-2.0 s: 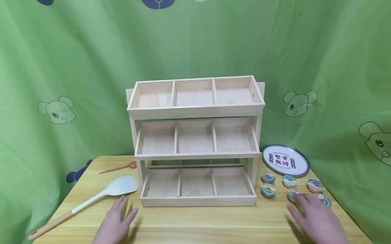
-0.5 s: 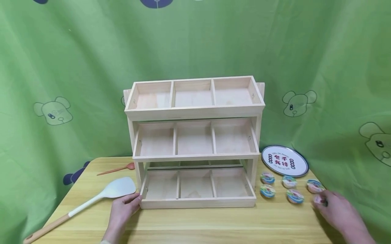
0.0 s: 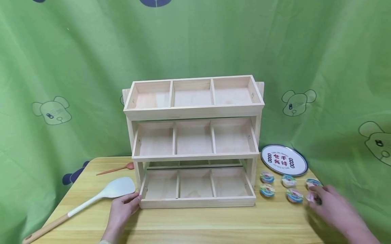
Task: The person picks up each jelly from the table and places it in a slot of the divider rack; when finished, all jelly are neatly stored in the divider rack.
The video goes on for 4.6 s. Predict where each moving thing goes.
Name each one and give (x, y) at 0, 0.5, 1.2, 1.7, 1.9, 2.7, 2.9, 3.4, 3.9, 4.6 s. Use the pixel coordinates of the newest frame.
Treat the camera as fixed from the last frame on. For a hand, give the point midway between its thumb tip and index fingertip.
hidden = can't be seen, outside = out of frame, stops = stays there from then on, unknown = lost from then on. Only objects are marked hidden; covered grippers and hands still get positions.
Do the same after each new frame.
small colorful jelly cup: (313, 197) (295, 197) (271, 197) (260, 194) (255, 192) (232, 186) (226, 185) (213, 185) (201, 185) (185, 182)
right hand: (315, 193) (297, 193) (273, 195) (261, 192) (256, 189) (236, 186) (230, 186) (217, 186) (205, 186) (189, 182)

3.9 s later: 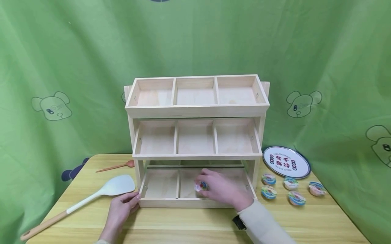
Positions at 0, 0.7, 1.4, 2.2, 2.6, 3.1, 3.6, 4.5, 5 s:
small colorful jelly cup: (202, 186) (186, 182) (169, 181) (155, 181) stops
right hand: (206, 187) (190, 182) (174, 182) (162, 182) (164, 184) (164, 180) (182, 179) (204, 184) (220, 184)

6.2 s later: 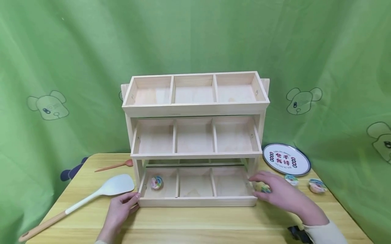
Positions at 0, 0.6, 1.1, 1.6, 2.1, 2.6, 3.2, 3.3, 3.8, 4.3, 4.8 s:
small colorful jelly cup: (296, 196) (296, 196) (296, 196) (296, 196) (297, 197) (294, 198) (283, 197) (280, 197) (262, 194) (248, 193) (234, 191)
right hand: (258, 185) (273, 188) (290, 192) (296, 194) (297, 194) (295, 195) (284, 193) (282, 194) (264, 191) (252, 191) (238, 189)

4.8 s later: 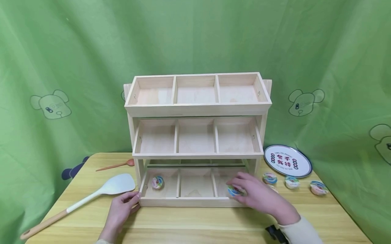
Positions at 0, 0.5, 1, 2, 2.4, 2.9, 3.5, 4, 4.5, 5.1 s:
small colorful jelly cup: (235, 191) (226, 190) (218, 188) (196, 186) (185, 186) (174, 185) (166, 189) stops
right hand: (239, 190) (230, 189) (221, 188) (199, 187) (189, 187) (178, 187) (171, 190) (172, 192) (177, 188) (197, 186)

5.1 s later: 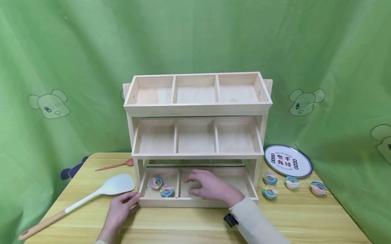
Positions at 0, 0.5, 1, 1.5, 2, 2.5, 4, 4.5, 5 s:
small colorful jelly cup: (270, 192) (270, 192) (270, 192) (270, 192) (270, 192) (270, 193) (271, 194) (268, 192) (257, 189)
right hand: (197, 186) (214, 187) (238, 185) (257, 185) (270, 186) (273, 189) (274, 190) (271, 189) (261, 187)

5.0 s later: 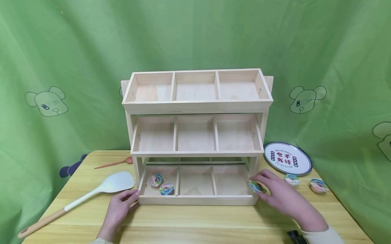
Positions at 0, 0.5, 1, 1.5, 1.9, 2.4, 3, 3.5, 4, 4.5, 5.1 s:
small colorful jelly cup: (257, 187) (245, 185) (234, 182) (218, 181) (210, 183) (200, 183) (191, 178) (188, 178) stops
right hand: (261, 185) (249, 184) (238, 181) (222, 181) (214, 182) (204, 182) (196, 178) (193, 180) (193, 179) (198, 178) (212, 180)

